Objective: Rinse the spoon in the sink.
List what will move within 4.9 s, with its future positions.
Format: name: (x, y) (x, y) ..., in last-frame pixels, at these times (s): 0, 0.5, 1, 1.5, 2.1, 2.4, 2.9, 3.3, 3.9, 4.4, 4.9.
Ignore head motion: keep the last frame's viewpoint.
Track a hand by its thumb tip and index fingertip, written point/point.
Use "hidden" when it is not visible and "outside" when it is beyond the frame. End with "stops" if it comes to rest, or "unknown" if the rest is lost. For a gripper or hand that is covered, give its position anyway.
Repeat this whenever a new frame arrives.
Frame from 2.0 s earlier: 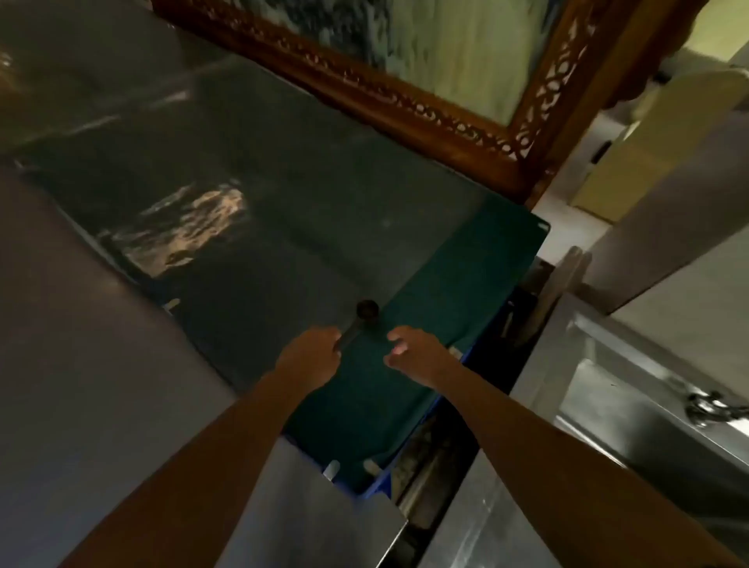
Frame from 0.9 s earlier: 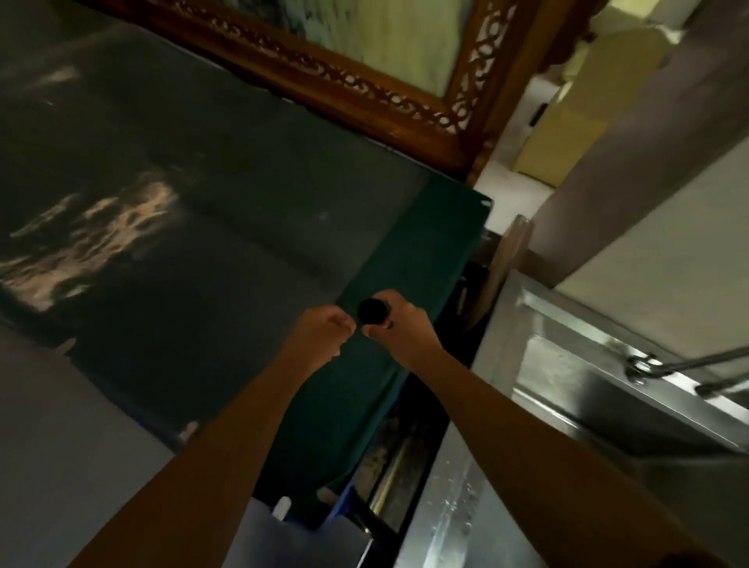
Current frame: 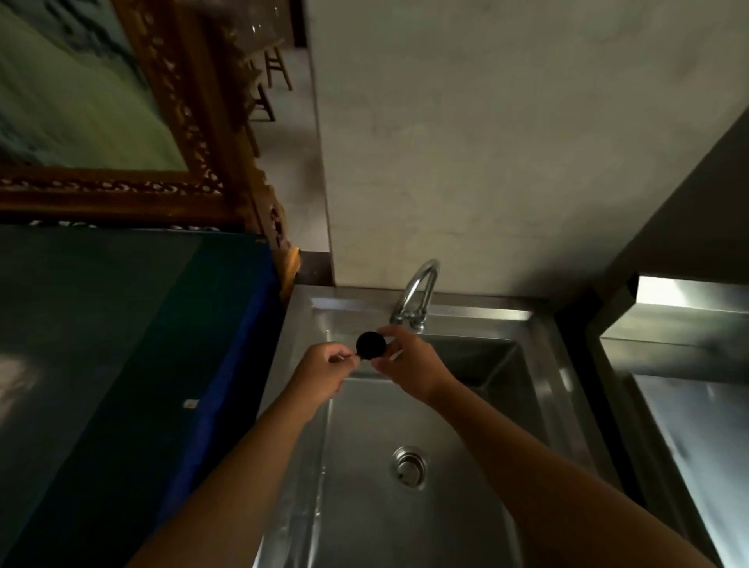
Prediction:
dark long-handled spoon: (359, 351) (396, 352) (388, 353) (387, 345) (391, 348) (392, 349) (394, 349) (397, 344) (401, 330) (401, 332) (387, 342)
small chrome faucet handle: (403, 314) (403, 314) (403, 314) (411, 304) (408, 301) stops
left hand: (356, 358)/(356, 360) (392, 358)/(392, 360) (382, 358)/(383, 360) (383, 349)/(385, 352) (387, 352)/(391, 354) (387, 353)/(391, 355) (389, 353)/(393, 354) (391, 347)/(395, 349) (401, 330)/(403, 337) (402, 332)/(406, 345) (371, 352)/(378, 361)
right hand: (373, 362)/(377, 335) (412, 349)/(413, 337) (412, 311)/(432, 303) (411, 310)/(415, 305) (412, 304)/(416, 302) (411, 298)/(416, 302) (413, 302)/(415, 301) (422, 312)/(430, 307) (411, 311)/(396, 315) (415, 310)/(409, 315) (434, 297)/(430, 303)

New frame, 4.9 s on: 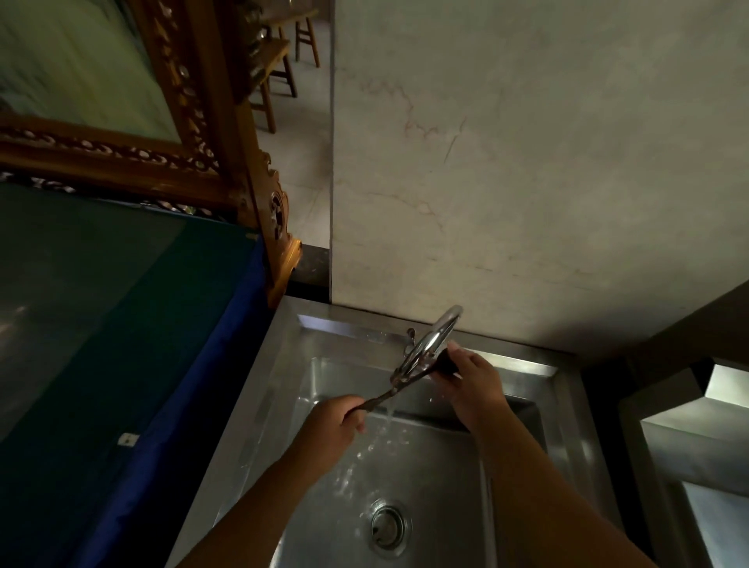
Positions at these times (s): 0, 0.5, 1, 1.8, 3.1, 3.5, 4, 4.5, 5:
dark long-handled spoon: (380, 399) (384, 402) (390, 402) (361, 433) (365, 442) (379, 398) (386, 385) (372, 427) (380, 392)
left hand: (358, 412)/(366, 424) (373, 412)/(375, 425) (393, 400)/(392, 411) (381, 412)/(386, 429) (387, 402)/(395, 414) (371, 396)/(370, 413) (380, 389)/(382, 406) (385, 403)/(390, 412) (381, 396)/(378, 419)
right hand: (448, 350)/(441, 354) (430, 360)/(422, 364) (403, 377)/(400, 378) (372, 388)/(377, 383) (385, 387)/(377, 390) (387, 391)/(386, 408) (396, 380)/(385, 380) (391, 366)/(402, 344) (390, 358)/(402, 335)

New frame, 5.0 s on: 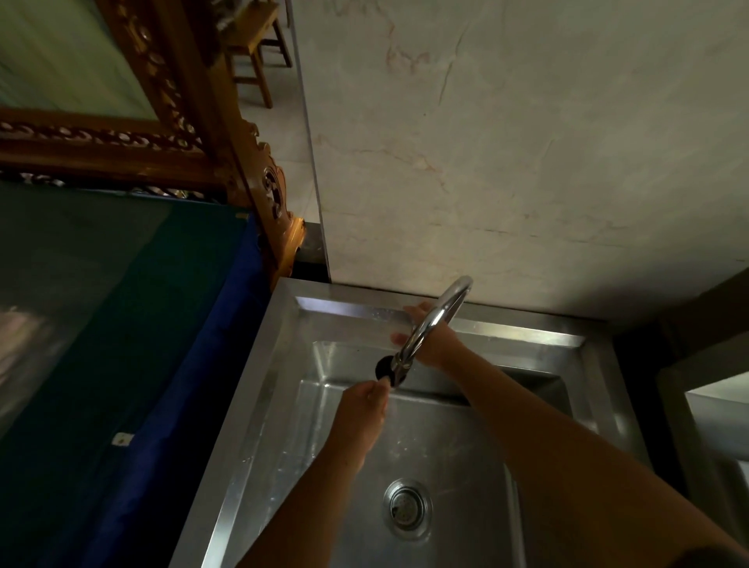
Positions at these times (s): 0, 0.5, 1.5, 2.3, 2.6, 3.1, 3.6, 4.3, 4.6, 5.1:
dark long-handled spoon: (384, 377) (390, 389) outside hidden outside outside outside outside outside outside
left hand: (386, 382)/(382, 408) (387, 390)/(379, 420) outside unknown
right hand: (395, 338)/(407, 313) (406, 342)/(404, 336) (533, 564)/(510, 549) unknown

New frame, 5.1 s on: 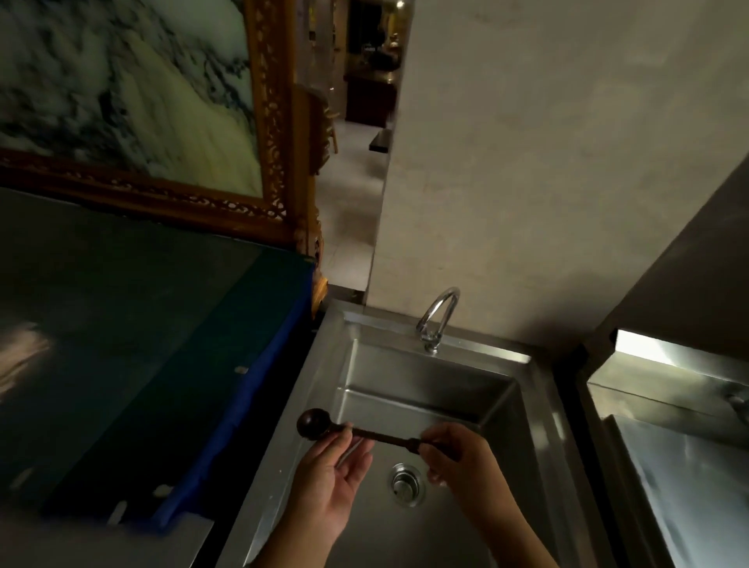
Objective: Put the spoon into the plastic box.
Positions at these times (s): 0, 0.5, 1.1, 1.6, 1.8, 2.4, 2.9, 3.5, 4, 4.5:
dark long-handled spoon: (372, 436) (195, 552) outside hidden hidden hidden hidden hidden hidden hidden
left hand: (353, 436)/(356, 430) outside/(182, 564) outside unknown
right hand: (422, 452)/(422, 445) (257, 522)/(251, 510) outside unknown

